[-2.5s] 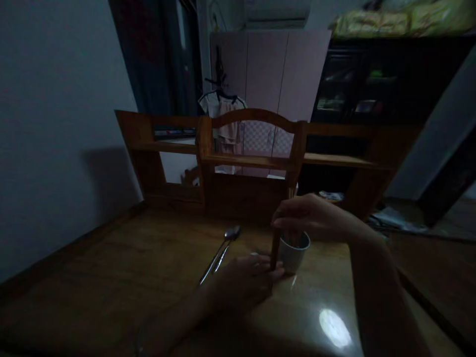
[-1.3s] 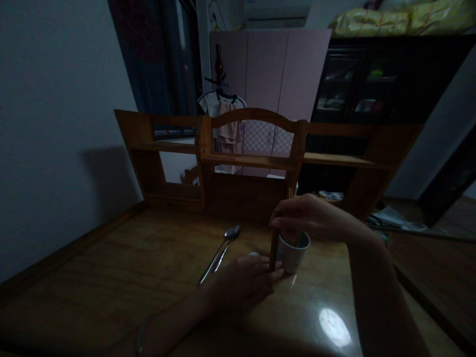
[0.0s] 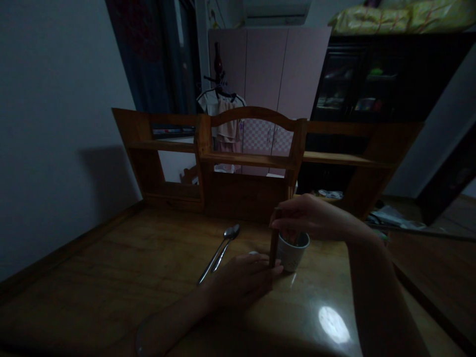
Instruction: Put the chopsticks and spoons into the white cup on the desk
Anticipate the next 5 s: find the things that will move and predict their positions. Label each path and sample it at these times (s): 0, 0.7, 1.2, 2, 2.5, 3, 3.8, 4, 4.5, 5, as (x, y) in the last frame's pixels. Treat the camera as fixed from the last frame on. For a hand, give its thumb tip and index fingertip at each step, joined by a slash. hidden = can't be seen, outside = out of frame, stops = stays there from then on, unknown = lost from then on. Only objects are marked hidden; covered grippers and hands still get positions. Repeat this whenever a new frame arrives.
dark brown chopsticks: (274, 247) (270, 244) (335, 213) (321, 222) (323, 223) (327, 223) stops
metal spoon: (225, 248) (225, 248) (225, 248) (225, 248) (225, 248) (225, 248) (246, 232) (252, 231) (252, 235) (263, 236)
left hand: (267, 287)/(283, 269) (272, 306)/(285, 278) (269, 299)/(281, 272) (270, 294)/(282, 271) (263, 278)/(273, 260) (234, 238)/(231, 233) (244, 235)/(245, 238) (244, 238)/(246, 236) (243, 240)/(248, 243) (249, 245)/(253, 243)
right hand: (275, 228)/(277, 232) (287, 206)/(288, 213) (373, 184)/(366, 189) (332, 209)/(327, 214) (330, 201)/(327, 210) (377, 168)/(362, 180) (326, 180)/(317, 185) (280, 209)/(273, 201) (266, 226)/(257, 226) (275, 210)/(263, 211)

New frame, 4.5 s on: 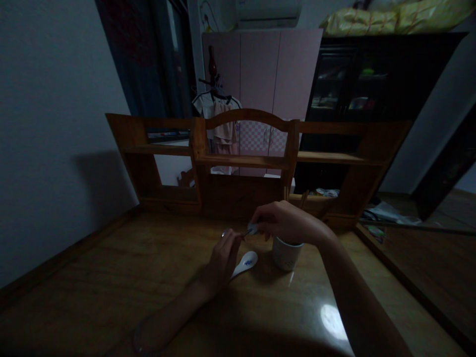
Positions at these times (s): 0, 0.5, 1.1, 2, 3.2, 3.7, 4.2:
metal spoon: (245, 235) (252, 236) (288, 212) (283, 221) (280, 227) stops
left hand: (238, 240)/(244, 244) (245, 246)/(249, 243) (245, 241)/(250, 239) (254, 251)/(254, 241) (255, 252)/(256, 242) (252, 261)/(252, 246) (251, 256)/(249, 259)
right hand: (261, 226)/(252, 226) (268, 210)/(257, 211) (301, 197)/(291, 196) (291, 202)/(281, 204) (286, 216)/(273, 218) (290, 213)/(275, 210) (294, 197)/(282, 198)

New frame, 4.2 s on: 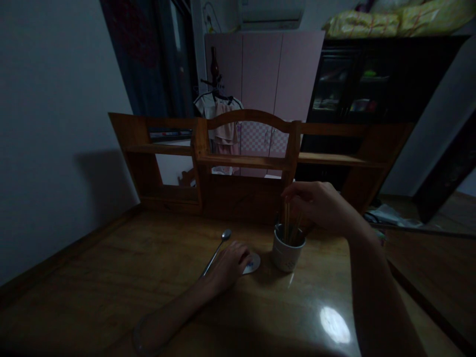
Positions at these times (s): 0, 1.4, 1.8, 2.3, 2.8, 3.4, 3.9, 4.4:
white ceramic soup spoon: (249, 264) (250, 239) (259, 239) (260, 241) (257, 231) stops
left hand: (251, 257)/(249, 260) (247, 246)/(250, 248) (251, 251)/(249, 256) (252, 254)/(250, 261) (247, 246)/(248, 254) stops
right hand: (296, 198)/(284, 199) (263, 234)/(262, 239) (266, 223)/(274, 230) (268, 225)/(276, 230) (262, 228)/(259, 226) (262, 235)/(266, 236) (260, 230)/(268, 229) (261, 229)/(268, 228)

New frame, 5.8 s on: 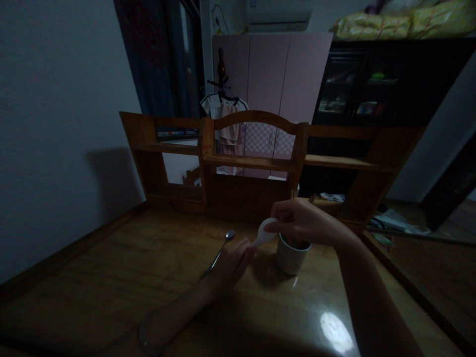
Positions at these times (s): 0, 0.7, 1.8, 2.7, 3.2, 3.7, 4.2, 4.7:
white ceramic soup spoon: (263, 234) (264, 234) (265, 235) (267, 236) (270, 233) (309, 210) (294, 235) (290, 240)
left hand: (253, 248)/(251, 258) (253, 248)/(251, 259) (253, 251)/(249, 269) (253, 251)/(247, 266) (255, 255)/(254, 265) (255, 254)/(253, 265) (254, 250)/(252, 260) (233, 244)/(230, 237)
right hand: (267, 227)/(275, 228) (268, 228)/(275, 228) (268, 231)/(277, 231) (270, 230)/(280, 232) (275, 224)/(284, 228) (318, 201)/(322, 208) (291, 225)/(306, 235) (285, 236)/(300, 243)

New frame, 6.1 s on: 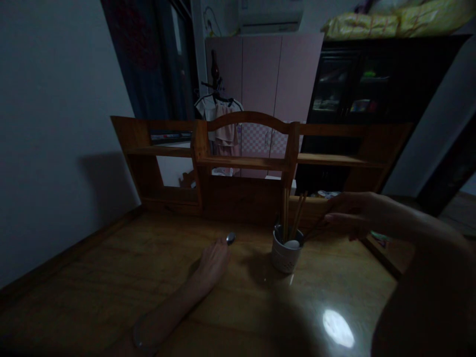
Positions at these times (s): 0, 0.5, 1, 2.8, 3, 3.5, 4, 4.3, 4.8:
long metal spoon: (222, 250) (222, 250) hidden (227, 249) (227, 249) (226, 249) (224, 249) (225, 249) (227, 229)
white ceramic soup spoon: (292, 245) (292, 245) (292, 245) (292, 245) (292, 245) (289, 242) (286, 235) (284, 240) (283, 241)
right hand: (330, 219)/(325, 209) (330, 220)/(323, 198) (325, 206)/(330, 207) (323, 205)/(327, 198) (313, 196)/(313, 187) (297, 248)/(290, 246) (290, 225)/(281, 226) (288, 233)/(280, 235) (280, 215)/(284, 223)

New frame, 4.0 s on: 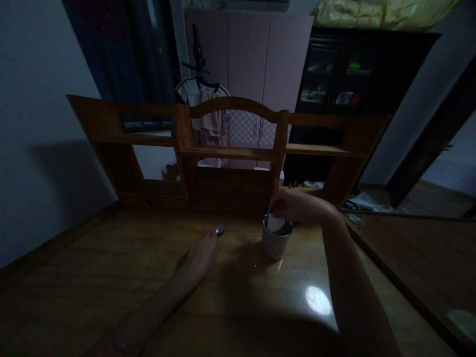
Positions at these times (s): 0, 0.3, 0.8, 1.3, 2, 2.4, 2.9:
long metal spoon: (212, 242) (212, 242) (214, 234) (229, 230) (224, 224) (328, 163) (298, 205)
left hand: (217, 242)/(217, 238) (216, 242)/(217, 237) (208, 242)/(215, 236) (228, 229)/(229, 230) (225, 233)/(230, 231) (231, 234)/(238, 234) (234, 234)/(239, 234)
right hand: (279, 215)/(270, 216) (276, 222)/(269, 225) (269, 205)/(273, 213) (241, 211)/(247, 198) (230, 212)/(233, 215) (355, 157)/(347, 155) (320, 192)/(316, 194)

